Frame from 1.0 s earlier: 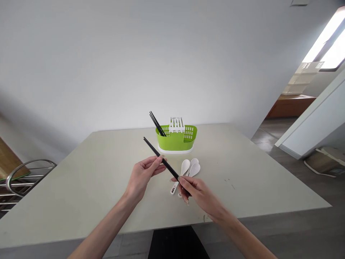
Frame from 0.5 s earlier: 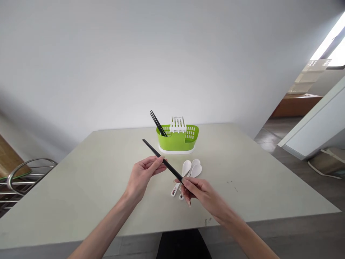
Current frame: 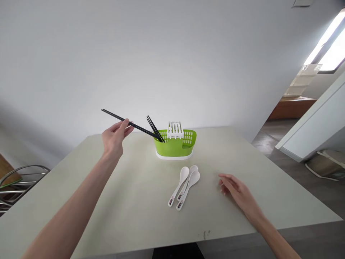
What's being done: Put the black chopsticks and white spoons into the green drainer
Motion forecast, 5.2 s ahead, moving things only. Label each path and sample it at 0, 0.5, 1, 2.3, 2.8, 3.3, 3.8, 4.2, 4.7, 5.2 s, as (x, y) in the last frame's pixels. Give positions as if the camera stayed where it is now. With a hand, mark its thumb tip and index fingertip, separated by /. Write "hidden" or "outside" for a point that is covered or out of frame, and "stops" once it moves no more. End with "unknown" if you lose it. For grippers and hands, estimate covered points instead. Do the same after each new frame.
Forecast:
pair of black chopsticks: (131, 124) (155, 129) (162, 127) stops
bunch of black chopsticks: (155, 129) (155, 129) (165, 125) stops
white soup spoon: (188, 189) (188, 189) (188, 189) (186, 192) (179, 163) (159, 130) (161, 136) (162, 139) stops
left hand: (130, 121)/(129, 124) (157, 131)/(152, 132) (165, 128)/(161, 129) (115, 163)/(123, 169) (122, 166)/(125, 173) (123, 168)/(126, 174) (124, 169)/(126, 176) (124, 168)/(126, 175) (155, 144)/(157, 138) (156, 139)/(161, 139)
right hand: (223, 178)/(217, 178) (222, 181)/(217, 181) (222, 180)/(217, 182) (191, 173)/(196, 180) (187, 145)/(192, 153) (155, 120)/(160, 120) (148, 133)/(153, 134) (168, 124)/(170, 129) (204, 167)/(205, 172) (207, 174)/(207, 179)

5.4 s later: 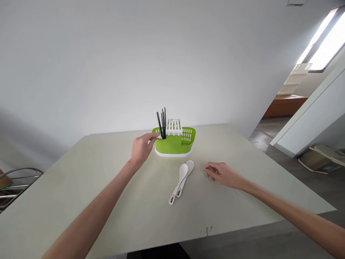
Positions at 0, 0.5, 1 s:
left hand: (157, 138)/(160, 136) (156, 143)/(155, 139) (135, 158)/(137, 163)
right hand: (206, 170)/(205, 175) (195, 164)/(196, 165) (193, 167)/(196, 170)

